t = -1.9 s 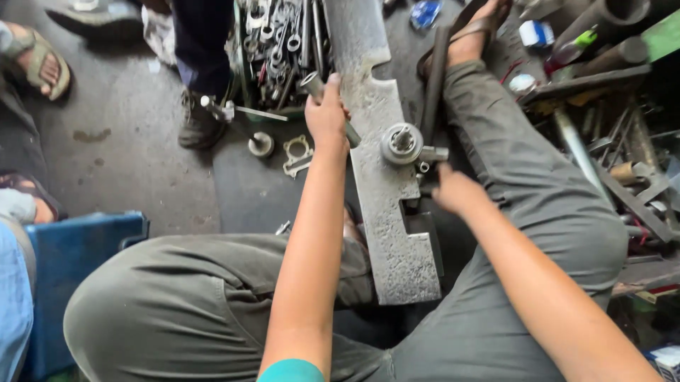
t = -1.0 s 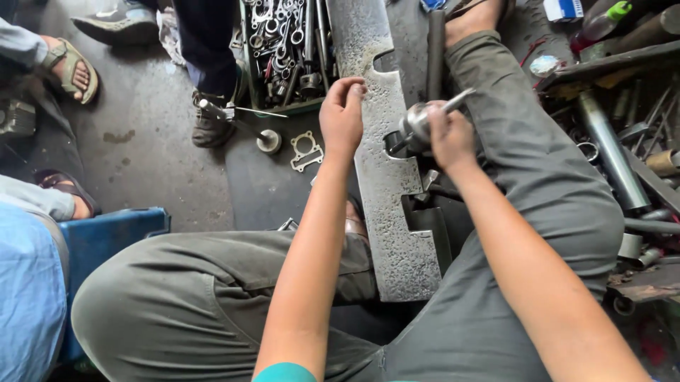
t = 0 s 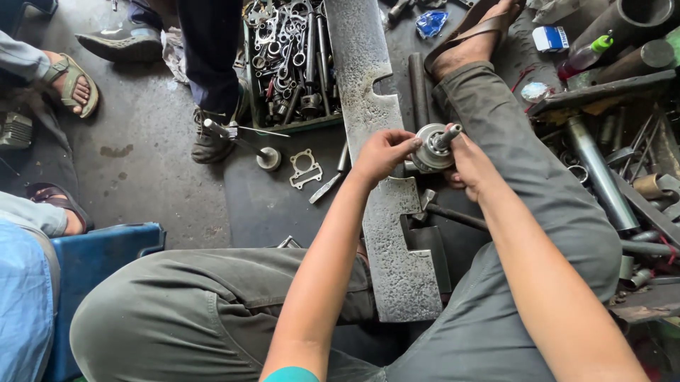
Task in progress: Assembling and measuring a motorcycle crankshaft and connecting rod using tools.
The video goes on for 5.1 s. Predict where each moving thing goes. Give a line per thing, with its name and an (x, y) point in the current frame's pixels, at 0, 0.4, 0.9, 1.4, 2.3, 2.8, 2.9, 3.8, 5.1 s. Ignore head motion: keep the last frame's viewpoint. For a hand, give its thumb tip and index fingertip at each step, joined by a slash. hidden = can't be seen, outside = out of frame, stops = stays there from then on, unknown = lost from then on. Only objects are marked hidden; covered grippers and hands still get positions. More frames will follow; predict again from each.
steel crankshaft with connecting rod: (436, 146) (424, 167) (420, 175) (416, 169) stops
short steel tube: (343, 157) (343, 157) (343, 151) (335, 162) (398, 151) (395, 146) (398, 146) (399, 146) (405, 140)
hammer with dark handle: (452, 214) (452, 214) (452, 214) (452, 214) (452, 214) (451, 217) (448, 212) (591, 176) (440, 203)
left hand: (416, 141)/(419, 140) (330, 132)/(329, 132) (342, 162)/(341, 168) (342, 164)/(345, 171) (425, 160)/(425, 156) (421, 157)/(421, 154) (422, 157)/(422, 153) (418, 164)/(420, 159) (424, 154)/(425, 148)
right hand: (452, 124)/(437, 141) (431, 149)/(424, 152) (427, 154)/(425, 161) (423, 153)/(424, 155) (444, 157)/(439, 166) (451, 222)/(449, 216) (441, 222)/(446, 213) (485, 184)/(486, 161) (417, 176)/(411, 137)

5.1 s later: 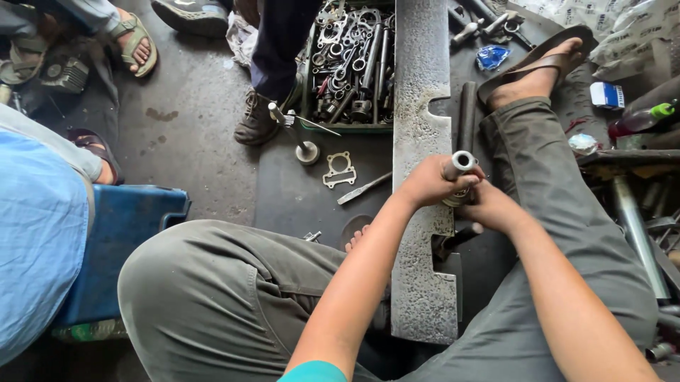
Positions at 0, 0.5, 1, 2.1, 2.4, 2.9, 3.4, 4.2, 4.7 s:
steel crankshaft with connecting rod: (457, 195) (482, 184) (542, 169) (447, 179) (464, 181) (505, 190) (431, 220) (319, 230) (311, 244)
short steel tube: (459, 166) (368, 139) hidden (383, 156) stops
spare steel crankshaft: hidden hidden hidden hidden (320, 184) (403, 79) (392, 79) (362, 77) (362, 77)
left hand: (477, 183)/(478, 177) (397, 137)/(363, 128) (510, 185)/(513, 157) (272, 237)/(259, 200) (324, 206)/(302, 167) (401, 92)/(392, 55) (303, 227)/(302, 199) (297, 256)/(287, 253) (287, 269)/(280, 261)
right hand: (458, 202)/(460, 163) (502, 168)/(499, 173) (585, 154)/(546, 143) (471, 161)/(444, 164) (489, 165)/(461, 164) (532, 174)/(504, 173) (451, 198)/(421, 207) (342, 229)/(352, 245) (317, 256)/(312, 257)

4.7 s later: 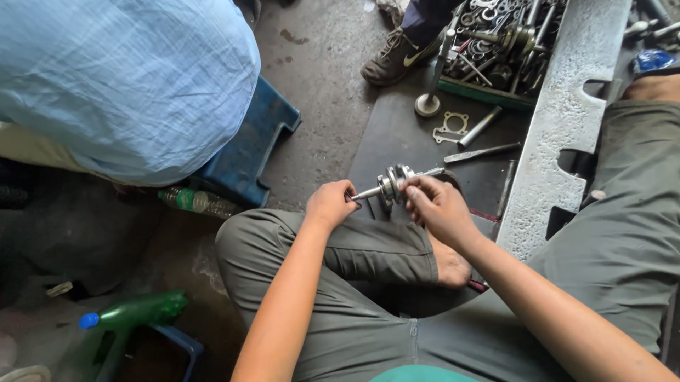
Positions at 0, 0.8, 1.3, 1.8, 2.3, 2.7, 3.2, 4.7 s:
left hand: (357, 206)/(352, 197) (348, 206)/(347, 197) (350, 206)/(345, 200) (353, 204)/(348, 199) (350, 199)/(347, 202) (349, 198)/(348, 201) (380, 215)/(369, 174) (490, 83)/(487, 61)
right hand: (409, 191)/(401, 192) (400, 167)/(393, 166) (394, 150)/(390, 155) (452, 177)/(446, 176) (446, 177)/(440, 172) (429, 176)/(424, 172) (427, 163)/(427, 177) (489, 97)/(489, 96)

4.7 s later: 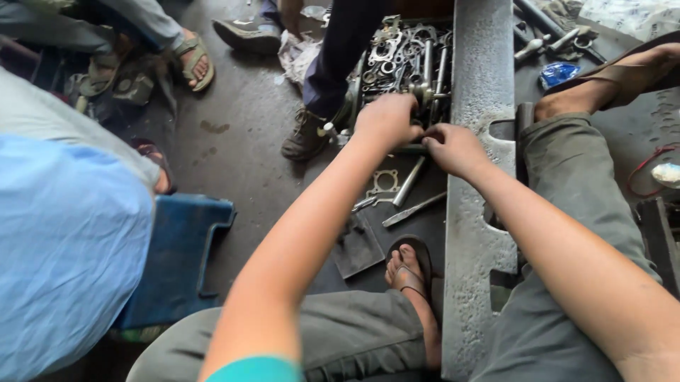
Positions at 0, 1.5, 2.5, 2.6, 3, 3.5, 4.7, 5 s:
steel crankshaft with connecting rod: hidden hidden (358, 215) (358, 215) (397, 182) (390, 179) stops
metal stand with square base: (355, 244) (355, 244) (355, 244) (355, 244) (410, 221) (400, 220) (386, 207) (379, 198)
left hand: (418, 131)/(410, 107) outside (222, 324)/(222, 316) (265, 260)/(272, 253) (378, 220)/(365, 184) (378, 207)/(366, 168) (347, 192)/(345, 191) (346, 192)/(345, 196)
right hand: (425, 141)/(427, 135) outside (399, 233)/(385, 243) (422, 183)/(408, 183) (406, 199)/(404, 167) (400, 196)/(401, 167) (394, 222)/(400, 203) (397, 222)/(402, 206)

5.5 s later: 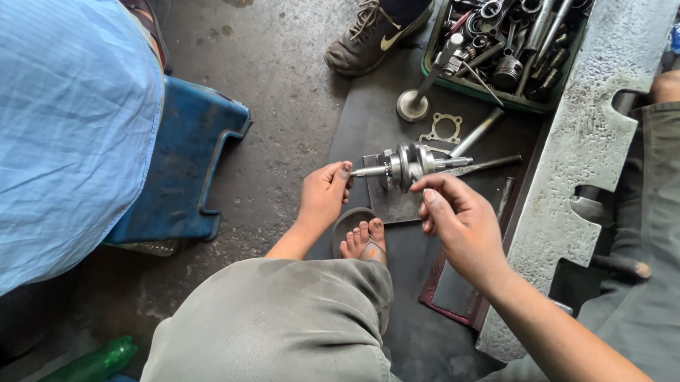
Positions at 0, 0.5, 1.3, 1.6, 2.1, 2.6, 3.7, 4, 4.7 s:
steel crankshaft with connecting rod: (409, 167) (399, 163) (396, 157) (398, 160) (403, 164) (401, 166) (394, 158) (398, 154) (412, 151)
left hand: (348, 165)/(350, 183) (317, 161)/(339, 175) (384, 182)/(378, 136) (393, 178)/(388, 142) (392, 178)/(386, 144) (386, 182)/(377, 137) (309, 173)/(333, 165) (310, 173)/(330, 163) (309, 176)/(326, 168)
right hand: (427, 194)/(413, 193) (410, 162)/(399, 161) (416, 160)/(403, 161) (417, 144)/(406, 145) (410, 130)/(402, 133) (416, 159)/(406, 156) (406, 168)/(401, 158) (408, 170)/(402, 157) (408, 177)/(402, 164)

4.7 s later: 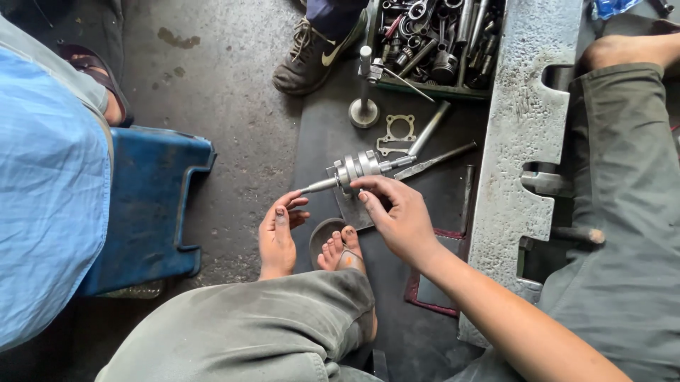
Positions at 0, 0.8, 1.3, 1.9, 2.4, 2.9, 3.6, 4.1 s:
steel crankshaft with connecting rod: (358, 172) (356, 177) (353, 173) (351, 180) (348, 194) (359, 184) (358, 192) (348, 192)
metal stand with square base: (358, 206) (358, 206) (358, 206) (358, 206) (358, 206) (356, 223) (356, 225) (346, 221)
pointer gauge with round base: (364, 87) (364, 87) (355, 95) (239, 164) (235, 178) stops
left hand: (278, 207)/(297, 194) (396, 40)/(374, 19) (380, 65)/(371, 90) (244, 139)/(247, 154) (255, 203)/(248, 199) (363, 191)/(348, 169) (342, 214)/(333, 179) (282, 163)/(289, 147)
right hand: (364, 194)/(356, 183) (362, 205)/(354, 193) (359, 200)/(352, 190) (359, 196)/(351, 188) (358, 195)/(352, 187) (367, 199)/(359, 192) (363, 209)/(356, 199) (360, 208)/(351, 199)

